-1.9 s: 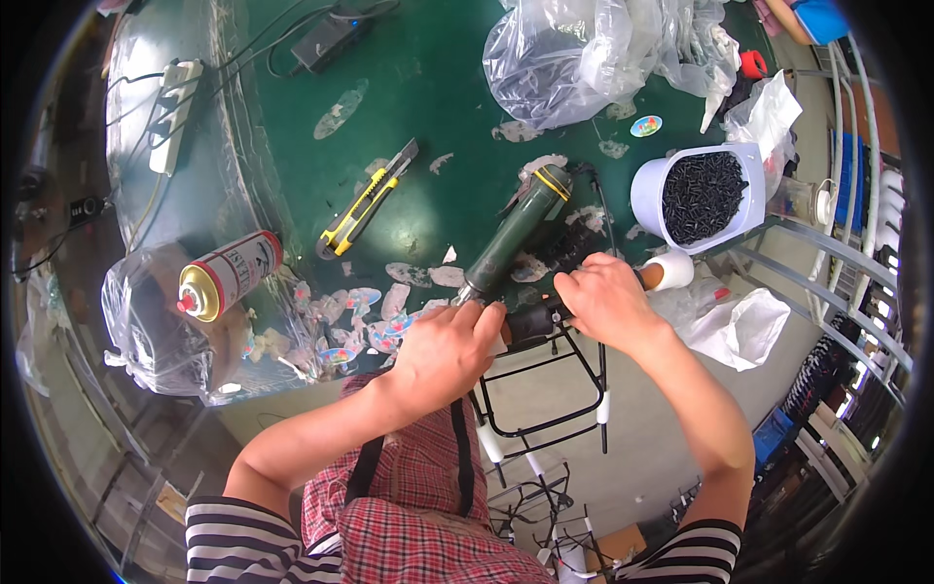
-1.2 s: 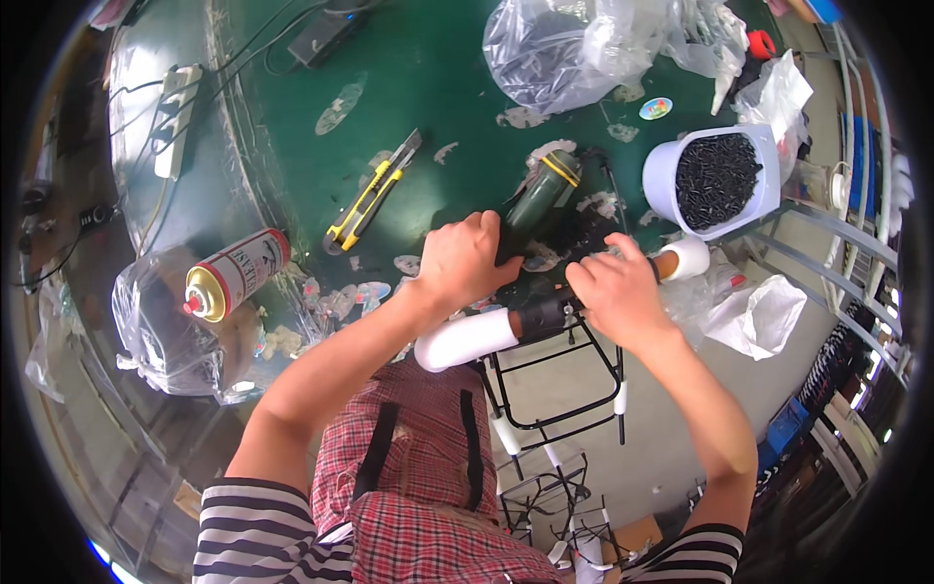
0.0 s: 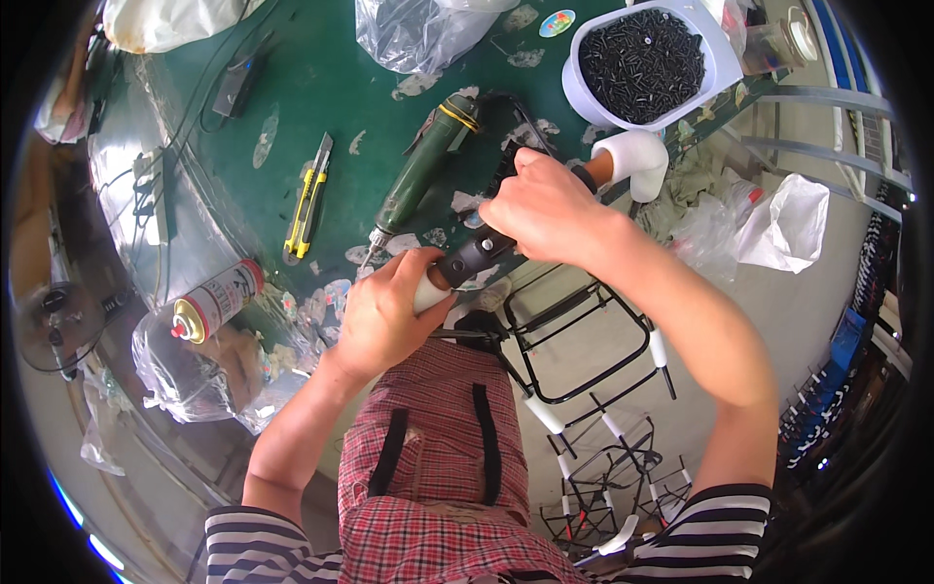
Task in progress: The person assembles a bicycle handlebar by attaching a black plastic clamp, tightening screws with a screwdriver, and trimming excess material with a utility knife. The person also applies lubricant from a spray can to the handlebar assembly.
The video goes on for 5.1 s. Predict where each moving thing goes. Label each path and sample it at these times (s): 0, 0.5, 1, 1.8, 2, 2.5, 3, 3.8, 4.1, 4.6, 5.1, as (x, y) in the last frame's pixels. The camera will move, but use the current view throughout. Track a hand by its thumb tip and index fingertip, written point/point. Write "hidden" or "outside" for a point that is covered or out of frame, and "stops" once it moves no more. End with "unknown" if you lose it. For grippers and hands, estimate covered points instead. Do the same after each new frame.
left hand: (446, 300)/(436, 257) (441, 297)/(431, 257) (444, 295)/(435, 253) (447, 297)/(436, 254) (444, 296)/(433, 254) (436, 305)/(421, 262) (439, 307)/(424, 262) (441, 307)/(426, 260) (439, 306)/(424, 261) (448, 298)/(441, 256) (345, 287)/(342, 269)
right hand: (520, 228)/(518, 222) (517, 221)/(516, 218) (520, 223)/(514, 219) (500, 211)/(510, 216) (498, 213)/(504, 212) (493, 215)/(509, 224) (503, 233)/(512, 236) (516, 237)/(523, 238) (506, 226)/(514, 231) (511, 230)/(516, 231) (553, 280)/(561, 247)

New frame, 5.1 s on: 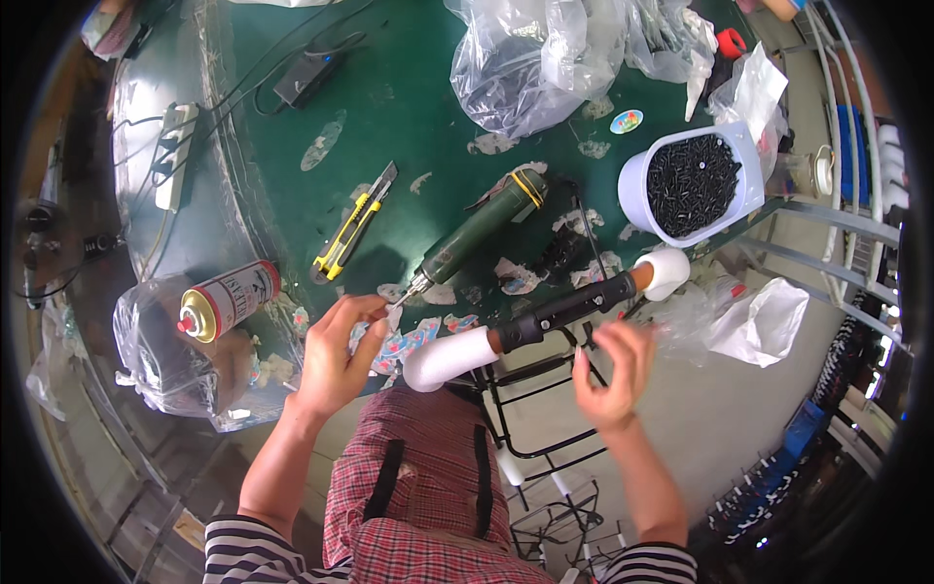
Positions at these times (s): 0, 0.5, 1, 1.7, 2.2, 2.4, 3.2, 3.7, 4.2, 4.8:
black plastic clamp: (563, 251) (563, 251) (570, 266) (488, 418) (515, 416) (522, 426) (495, 519) (506, 518) (546, 554) outside
left hand: (383, 326)/(380, 306) (409, 328)/(413, 308) (448, 281)/(452, 263) (353, 340)/(349, 330) (452, 297)/(467, 276) (484, 267)/(494, 256) (527, 449)/(519, 421) (551, 457)/(547, 430) (543, 505)/(541, 493) (553, 567)/(548, 550)
right hand: (573, 357)/(592, 332) (545, 280)/(577, 266) (559, 281)/(577, 269) (499, 425)/(508, 411) (517, 424)/(531, 409) (521, 425)/(534, 414) (486, 489)/(501, 469) (517, 480)/(513, 445) (550, 504)/(543, 481) (591, 552)/(600, 514)

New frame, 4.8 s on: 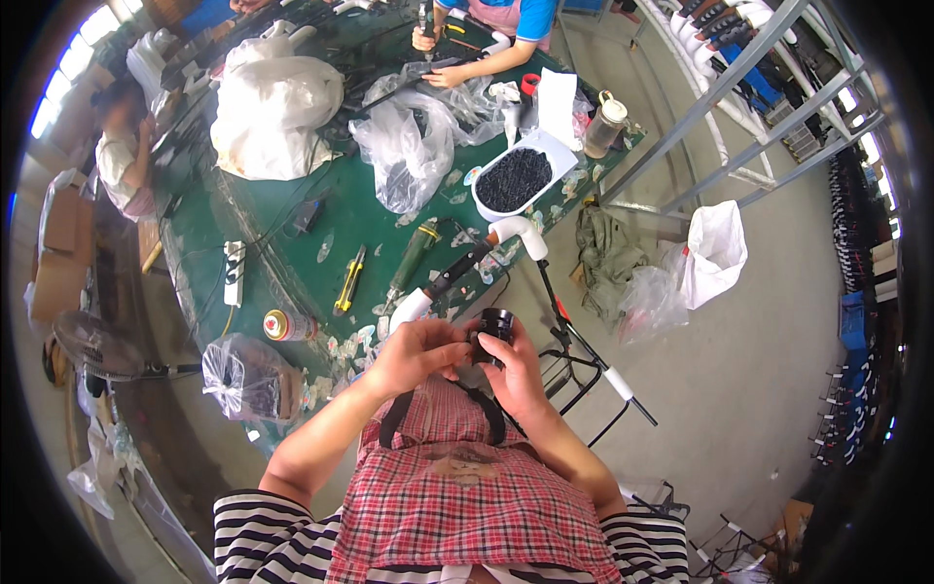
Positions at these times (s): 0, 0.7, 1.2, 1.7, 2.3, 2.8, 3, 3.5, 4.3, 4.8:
black plastic clamp: (493, 333) (496, 343) (486, 346) (482, 348) (472, 344) (471, 342) (471, 342) (469, 345) (473, 332) (474, 297)
left hand: (465, 348)/(464, 347) (442, 349)/(446, 341) (453, 359)/(449, 353) (452, 370)/(447, 354) (464, 364)/(461, 354) (463, 362)/(460, 350) (460, 364)/(458, 349) (456, 364)/(458, 350) (457, 355)/(448, 325) (432, 287)/(428, 272)
right hand: (485, 335)/(484, 317) (478, 350)/(483, 335) (468, 353)/(471, 338) (466, 352)/(470, 339) (502, 341)/(461, 333) (496, 342)/(459, 334) (499, 340)/(461, 331) (494, 342)/(458, 334) (497, 323)/(468, 319) (489, 297)/(476, 287)

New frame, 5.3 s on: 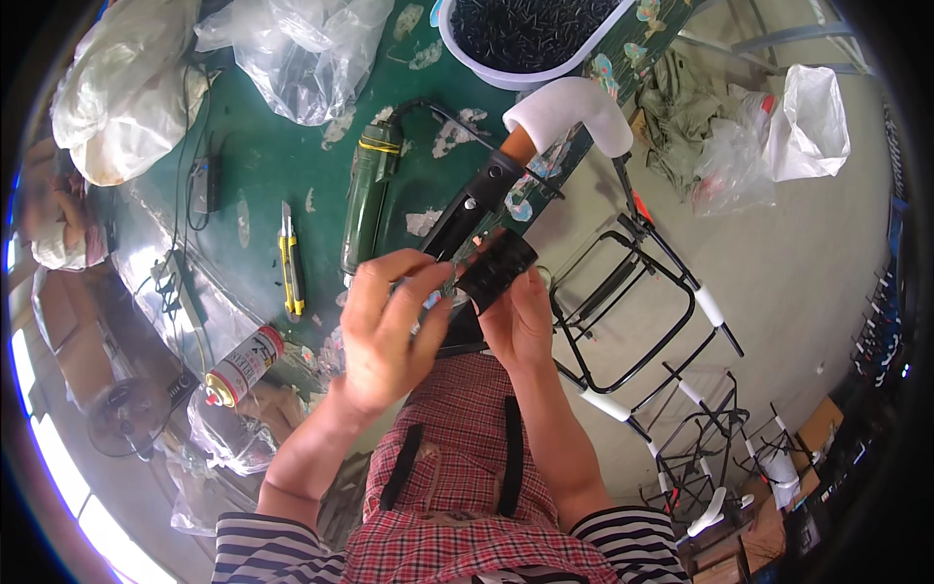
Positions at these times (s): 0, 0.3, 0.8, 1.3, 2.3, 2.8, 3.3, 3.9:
black plastic clamp: (496, 269) (512, 291) (515, 300) (499, 282) (489, 260) (479, 253) (500, 279) (499, 280)
left hand: (440, 301)/(437, 270) (475, 304)/(475, 273) (481, 321)/(484, 310) (471, 303)/(474, 293) (426, 285)/(421, 268) (417, 272)/(413, 257) (464, 292)/(468, 264) (468, 296)/(477, 269)
right hand: (523, 278)/(497, 231) (531, 318)/(511, 251) (528, 331)/(504, 260) (507, 308)/(485, 252) (512, 276)/(488, 228) (497, 273)/(482, 222) (513, 303)/(500, 248) (492, 314)/(496, 255)

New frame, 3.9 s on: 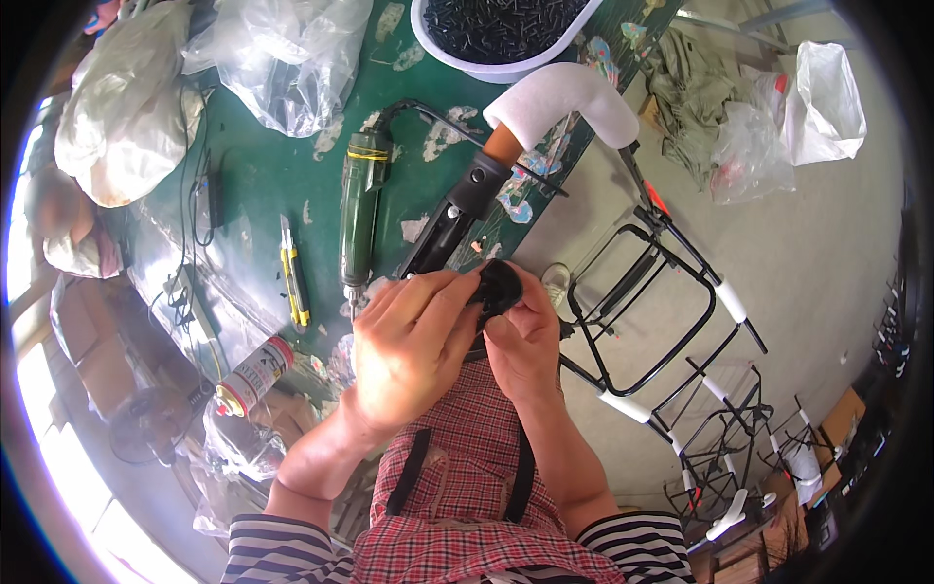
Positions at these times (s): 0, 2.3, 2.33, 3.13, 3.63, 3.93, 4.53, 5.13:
black plastic clamp: (495, 291) (502, 263) (502, 264) (502, 262) (491, 256) (488, 257) (484, 249) (480, 253)
left hand: (462, 308)/(469, 281) (428, 283)/(415, 232) (429, 282)/(417, 230) (449, 251)/(426, 229) (445, 252)/(426, 224) (446, 253)/(427, 226) (453, 259)/(433, 226) (442, 302)/(418, 229)
right hand: (489, 327)/(494, 263) (459, 253)/(468, 245) (458, 252)/(468, 244) (521, 250)/(497, 228) (507, 263)/(492, 221) (478, 271)/(483, 232) (469, 253)/(481, 232) (459, 233)/(481, 220)

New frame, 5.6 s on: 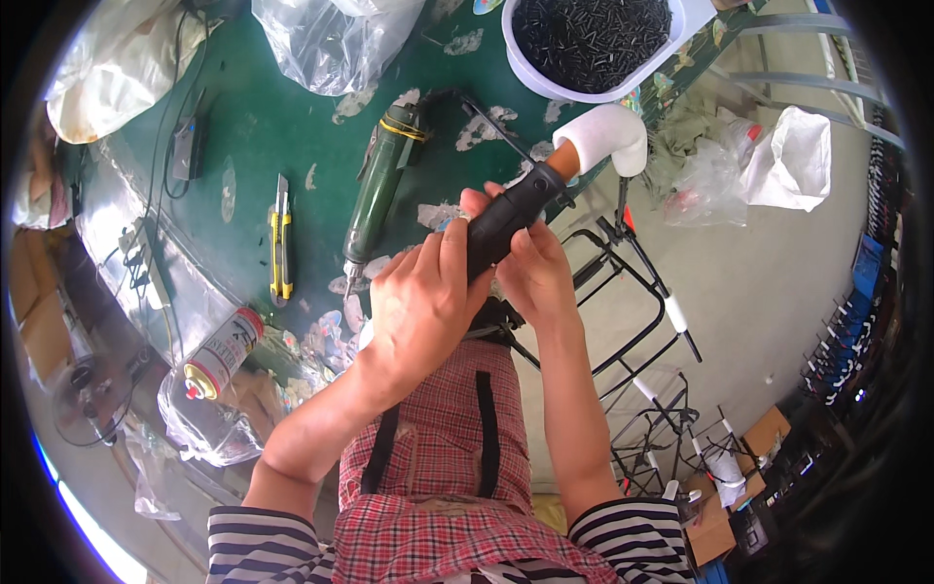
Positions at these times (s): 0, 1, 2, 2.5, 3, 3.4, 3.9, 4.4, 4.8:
left hand: (479, 274)/(460, 224) (469, 280)/(450, 235) (438, 330)/(411, 276) (440, 331)/(414, 278) (442, 332)/(416, 280) (443, 333)/(419, 282) (444, 338)/(421, 288) (463, 315)/(444, 274) (461, 317)/(441, 276)
right hand: (525, 237)/(489, 192) (488, 238)/(470, 201) (477, 211)/(485, 210) (499, 236)/(498, 222) (489, 210)/(495, 209) (500, 220)/(499, 211) (504, 214)/(502, 214) (507, 223)/(501, 210) (492, 214)/(494, 212)

